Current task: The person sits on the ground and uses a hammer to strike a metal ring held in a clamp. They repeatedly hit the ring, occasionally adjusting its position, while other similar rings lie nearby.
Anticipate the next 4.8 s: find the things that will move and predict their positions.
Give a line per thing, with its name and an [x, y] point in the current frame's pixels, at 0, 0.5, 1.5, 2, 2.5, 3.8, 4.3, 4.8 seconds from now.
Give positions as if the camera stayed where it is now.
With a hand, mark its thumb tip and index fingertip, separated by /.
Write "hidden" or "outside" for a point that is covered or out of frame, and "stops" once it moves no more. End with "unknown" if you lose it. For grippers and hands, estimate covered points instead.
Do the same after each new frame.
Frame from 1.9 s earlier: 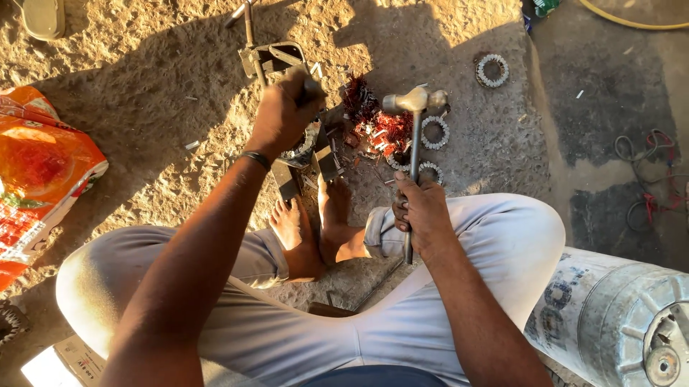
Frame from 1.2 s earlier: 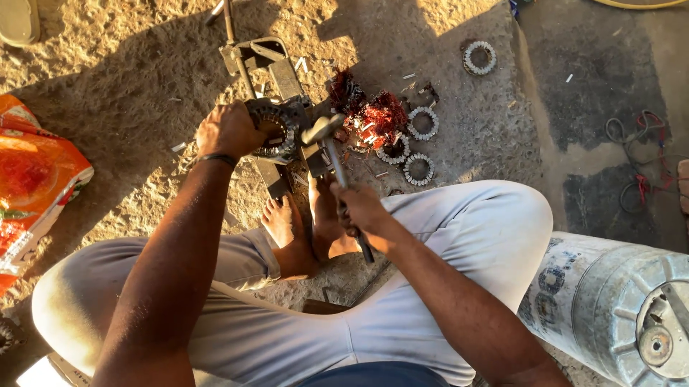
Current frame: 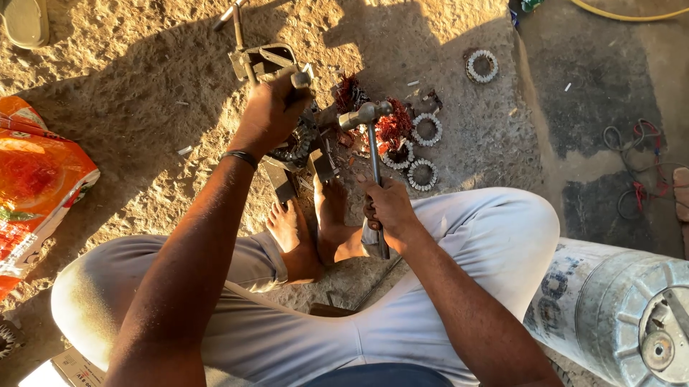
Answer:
ball-peen hammer: [372, 144] [372, 144] [383, 138] [408, 127] [404, 129] [415, 127] [379, 137] [422, 121]
steel chisel: [295, 90] [299, 97] [317, 116] [284, 101] [309, 107] [322, 117] [319, 116] [337, 124]
left hand: [307, 96]/[306, 90] [316, 111]/[311, 106] [328, 118]/[321, 117] [311, 113]/[313, 110] [323, 123]/[314, 118] [321, 131]/[321, 126] [327, 128]/[327, 125] [329, 116]/[326, 113]
right hand: [361, 180]/[370, 194] [360, 180]/[370, 195] [387, 178]/[396, 188] [404, 168]/[411, 189] [402, 170]/[406, 188] [409, 171]/[416, 187] [380, 181]/[387, 197] [410, 160]/[415, 181]

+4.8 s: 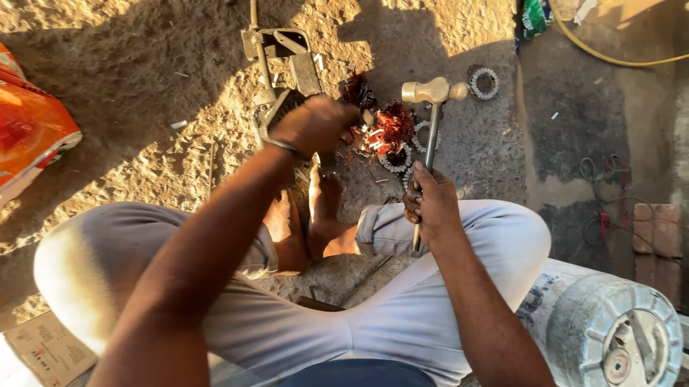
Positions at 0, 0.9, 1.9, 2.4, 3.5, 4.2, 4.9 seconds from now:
ball-peen hammer: [434, 127] [515, 113] [406, 141] [417, 133] [424, 136] [430, 135] [432, 135]
steel chisel: [347, 118] [344, 115] [338, 116] [352, 134] hidden [325, 82] [339, 96]
dark slotted motor stator core: [282, 118] [282, 118] [282, 118] [282, 118] [295, 125] [310, 129] [310, 129]
left hand: [340, 109]/[336, 106] [341, 122]/[348, 121] [340, 121]/[345, 121] [355, 133]/[351, 140] [280, 105]/[266, 87] [339, 95]/[339, 86] [344, 104]/[341, 104]
right hand: [418, 163]/[419, 185] [476, 168]/[460, 184] [394, 189]/[402, 204] [406, 183]/[408, 200] [410, 181]/[413, 196] [412, 176]/[414, 194] [415, 178]/[418, 195]

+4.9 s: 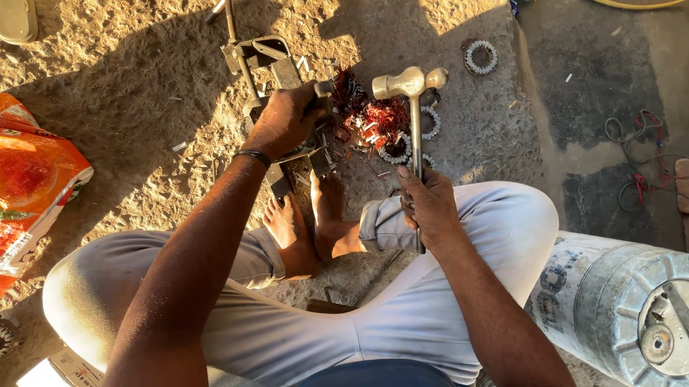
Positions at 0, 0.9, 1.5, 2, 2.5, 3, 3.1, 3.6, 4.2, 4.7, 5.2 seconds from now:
ball-peen hammer: [416, 123] [391, 122] [412, 110] [413, 113] [417, 113] [422, 114] [422, 114] [421, 118] [411, 117] [506, 81] [507, 89]
steel chisel: [315, 97] [316, 96] [307, 84] [247, 133] [292, 112] [245, 140] [246, 142] [304, 84] [316, 97] [321, 100] [325, 100]
left hand: [322, 104]/[320, 105] [317, 110]/[322, 109] [313, 101]/[320, 85] [287, 136]/[288, 91] [323, 137]/[273, 68] [299, 150]/[289, 93] [306, 151]/[289, 93] [320, 93]/[327, 91] [324, 106]/[321, 103] [330, 110]/[324, 106] [332, 109]/[331, 101]
right hand: [403, 170]/[411, 187] [392, 161]/[398, 178] [406, 155]/[411, 174] [403, 157]/[406, 172] [404, 159]/[411, 171] [408, 160]/[413, 172] [408, 160]/[413, 172] [406, 161]/[411, 173] [398, 162]/[405, 175] [462, 141]/[454, 167] [463, 147]/[457, 172]

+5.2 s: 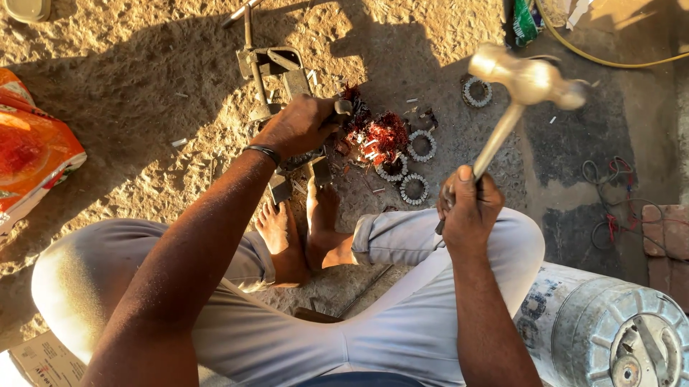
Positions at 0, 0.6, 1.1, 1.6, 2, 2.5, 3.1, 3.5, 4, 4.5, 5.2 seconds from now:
ball-peen hammer: [506, 123] [604, 167] [428, 117] [423, 123] [417, 128] [439, 130] [423, 126] [419, 129] [417, 130] [451, 118] [504, 124]
steel chisel: [333, 114] [340, 122] [331, 107] [303, 129] [282, 146] [257, 165] [310, 81] [312, 107] [316, 103] [329, 108] [331, 108]
dark slotted motor stator core: [296, 145] [296, 145] [296, 145] [296, 145] [289, 129] [285, 133] [300, 144] stops
left hand: [339, 124]/[339, 116] [344, 127]/[343, 126] [332, 119]/[334, 116] [311, 112]/[304, 109] [293, 156]/[282, 164] [300, 145]/[301, 147] [326, 100]/[320, 90] [330, 118]/[325, 96] [329, 118]/[316, 117] [332, 120]/[329, 118] [336, 124]/[329, 116]
right hand: [463, 171]/[454, 193] [658, 184]/[638, 186] [411, 176]/[412, 189] [410, 170]/[409, 184] [405, 172]/[406, 187] [422, 170]/[421, 185] [408, 170]/[408, 183] [405, 169]/[408, 185] [403, 172]/[406, 186] [430, 164]/[429, 184] [465, 171]/[459, 197]

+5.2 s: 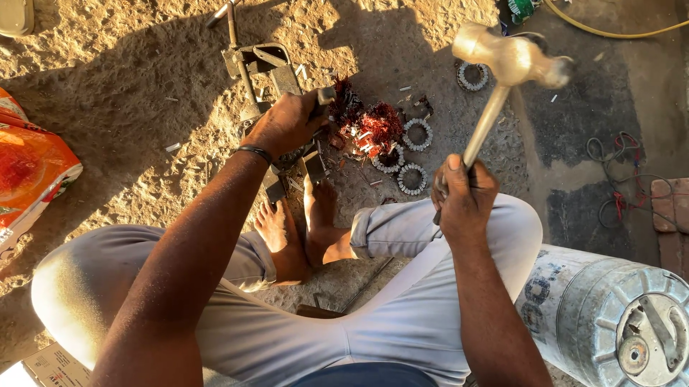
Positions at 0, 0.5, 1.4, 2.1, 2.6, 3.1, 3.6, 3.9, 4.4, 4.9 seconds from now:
ball-peen hammer: [492, 110] [589, 135] [406, 122] [410, 129] [401, 125] [407, 125] [402, 128] [400, 129] [543, 93] [393, 113]
steel chisel: [319, 103] [329, 113] [296, 96] [311, 111] [320, 120] [292, 70] [294, 93] [302, 98] [304, 105] [296, 102]
dark slotted motor stator core: [286, 146] [286, 146] [286, 146] [268, 129] [280, 131] [286, 140] stops
left hand: [325, 119]/[318, 111] [330, 121]/[330, 113] [296, 103]/[296, 111] [288, 152]/[283, 150] [305, 148]/[295, 139] [307, 87]/[307, 73] [307, 111]/[304, 102] [310, 117]/[304, 109] [312, 119]/[305, 113] [306, 112]/[302, 108]
right hand: [454, 160]/[451, 186] [489, 131]/[479, 150] [398, 166]/[402, 183] [400, 170]/[404, 187] [392, 169]/[397, 185] [395, 168]/[404, 186] [392, 169]/[401, 188] [391, 172]/[395, 187] [475, 149]/[464, 170] [390, 161]/[393, 181]

